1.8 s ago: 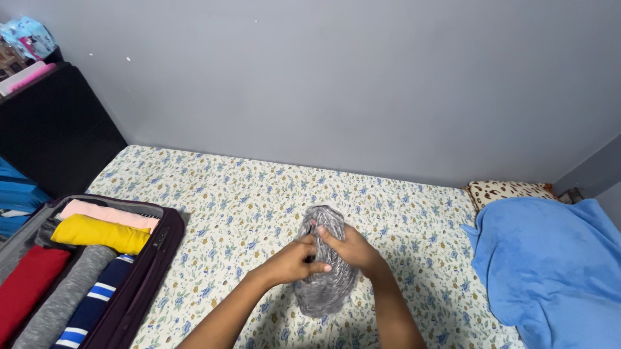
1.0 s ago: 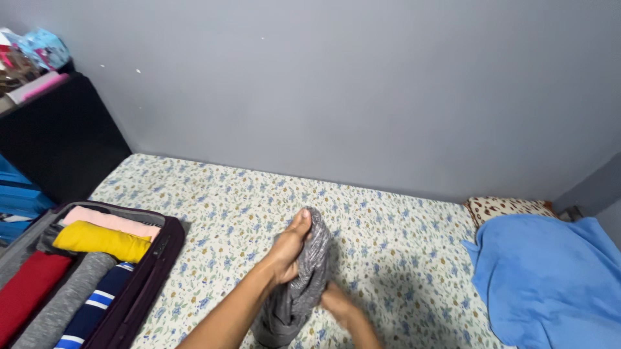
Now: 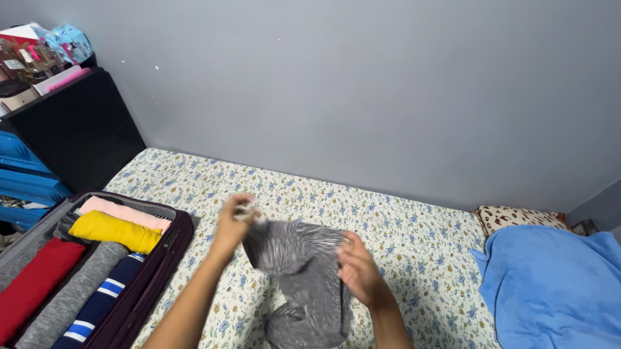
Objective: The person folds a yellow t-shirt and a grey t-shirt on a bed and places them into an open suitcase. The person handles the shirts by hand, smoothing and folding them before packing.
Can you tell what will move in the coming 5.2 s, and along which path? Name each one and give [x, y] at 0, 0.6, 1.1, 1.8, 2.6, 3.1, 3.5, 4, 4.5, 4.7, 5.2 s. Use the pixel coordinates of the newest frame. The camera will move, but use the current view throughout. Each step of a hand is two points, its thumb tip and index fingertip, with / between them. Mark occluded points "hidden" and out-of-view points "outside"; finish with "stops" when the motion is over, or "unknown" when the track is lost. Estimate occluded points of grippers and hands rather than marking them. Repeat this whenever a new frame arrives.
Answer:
grey printed t-shirt: [309, 276] [306, 291] [286, 267] [313, 284] [307, 287] [318, 279] [304, 249] [260, 248] [286, 283] [304, 260] [310, 259]
left hand: [262, 214]/[257, 199] [302, 227]/[305, 223] [266, 185]/[267, 180] [294, 252]/[287, 245] [287, 240]/[276, 247] [314, 254]/[312, 263] [261, 195]/[271, 196] [200, 168]/[225, 174] [183, 233]/[188, 240] [208, 202]/[209, 203] [260, 285]/[263, 284]
right hand: [338, 248]/[341, 232] [310, 262]/[321, 251] [304, 314]/[326, 314] [315, 264]/[312, 258] [323, 272]/[328, 266] [338, 266]/[324, 258] [335, 265]/[359, 254] [303, 311]/[305, 291] [391, 280]/[390, 268] [379, 231]/[381, 230] [359, 284]/[357, 286]

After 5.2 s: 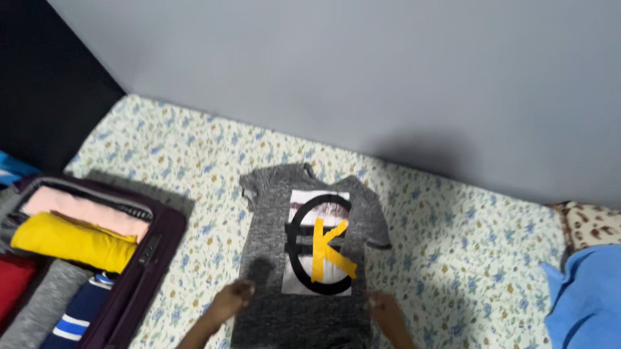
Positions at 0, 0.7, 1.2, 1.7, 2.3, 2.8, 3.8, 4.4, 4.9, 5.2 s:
grey printed t-shirt: [310, 260] [307, 259] [307, 234] [295, 218] [283, 230] [303, 240] [297, 227] [293, 296] [294, 337] [294, 335]
left hand: [246, 291]/[252, 286] [297, 336]/[293, 319] [250, 282]/[255, 261] [115, 246]/[125, 232] outside [154, 223]/[168, 213] [149, 316]/[160, 288] outside outside outside
right hand: [369, 297]/[366, 296] [343, 315]/[345, 312] [332, 298]/[331, 284] [440, 274]/[444, 251] [537, 259]/[554, 224] [421, 247]/[407, 242] [421, 316]/[413, 298] outside outside outside

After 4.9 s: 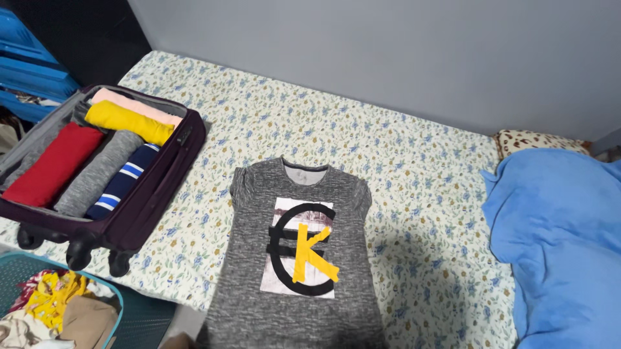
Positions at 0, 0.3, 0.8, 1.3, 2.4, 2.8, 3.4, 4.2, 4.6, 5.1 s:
grey printed t-shirt: [298, 262] [297, 262] [297, 262] [297, 262] [312, 272] [311, 275] [312, 275] [318, 270] [320, 267] [323, 276]
left hand: [192, 336]/[202, 334] [215, 318]/[215, 317] [247, 248]/[247, 247] [242, 233]/[243, 232] [281, 226]/[281, 227] [282, 226]/[283, 226] [279, 224]/[279, 226] [275, 228]/[277, 228] [265, 228]/[266, 230] [248, 212]/[242, 213]
right hand: [386, 331]/[376, 328] [380, 308]/[374, 308] [370, 257]/[368, 261] [375, 231]/[373, 238] [400, 208]/[402, 211] [399, 215]/[398, 226] [395, 226]/[401, 232] [387, 227]/[387, 215] [358, 211]/[366, 205] [360, 233]/[359, 232]

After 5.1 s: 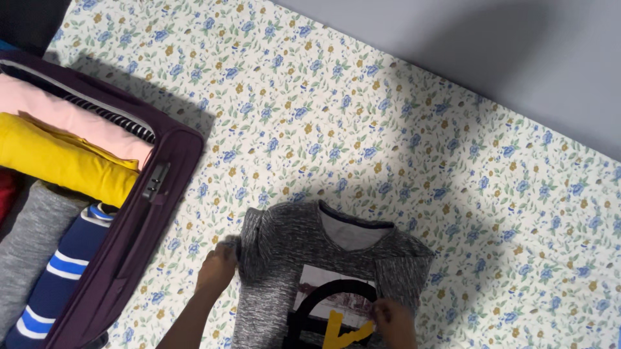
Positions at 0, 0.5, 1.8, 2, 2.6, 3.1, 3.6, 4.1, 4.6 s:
grey printed t-shirt: [328, 291] [328, 287] [324, 280] [326, 279] [332, 271] [337, 262] [326, 284] [311, 321] [316, 335]
left hand: [234, 255]/[227, 250] [240, 270]/[238, 260] [235, 230]/[225, 232] [259, 234]/[258, 240] [266, 238]/[281, 217] [263, 204]/[273, 182] [263, 240]/[270, 222] [230, 324]/[232, 310] [258, 282]/[256, 261]
right hand: [381, 308]/[381, 300] [371, 308]/[389, 284] [364, 301]/[385, 273] [362, 300]/[384, 272] [399, 265]/[399, 253] [416, 241]/[424, 224] [406, 271]/[408, 262] outside/[393, 343] [391, 317]/[403, 301]

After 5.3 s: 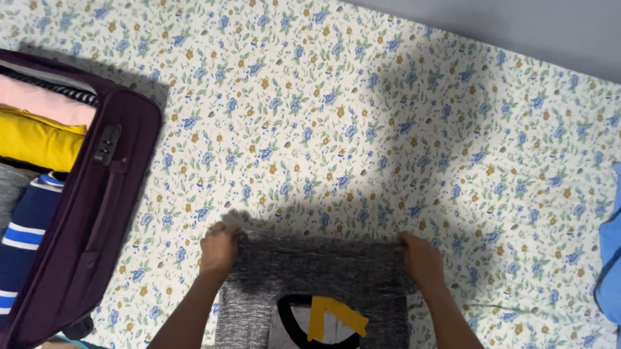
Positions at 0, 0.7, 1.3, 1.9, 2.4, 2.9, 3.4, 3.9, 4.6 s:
grey printed t-shirt: [312, 296] [305, 296] [310, 287] [310, 295] [296, 298] [296, 297] [292, 301] [286, 299] [282, 300]
left hand: [239, 238]/[239, 231] [205, 244]/[199, 234] [217, 348]/[225, 330] [353, 340]/[364, 319] [334, 305]/[343, 307] [342, 327]/[338, 322] [358, 310]/[347, 292] [333, 285]/[330, 280] [341, 292]/[319, 271]
right hand: [403, 248]/[401, 240] [417, 244]/[419, 235] [390, 324]/[389, 320] [392, 310]/[416, 302] [351, 334]/[356, 298] [356, 318]/[382, 305] [342, 326]/[359, 304] [332, 337]/[335, 322] [319, 335]/[339, 320]

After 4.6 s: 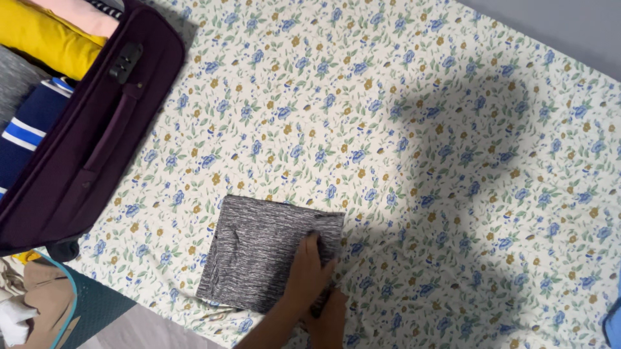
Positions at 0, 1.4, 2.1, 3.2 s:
grey printed t-shirt: [272, 258] [262, 266] [243, 259] [209, 269]
left hand: [335, 260]/[315, 235] [284, 277]/[274, 252] [245, 289]/[225, 270] [191, 271]/[198, 272]
right hand: [302, 300]/[325, 290] [283, 303]/[287, 297] [249, 299]/[257, 288] [168, 313]/[195, 290]

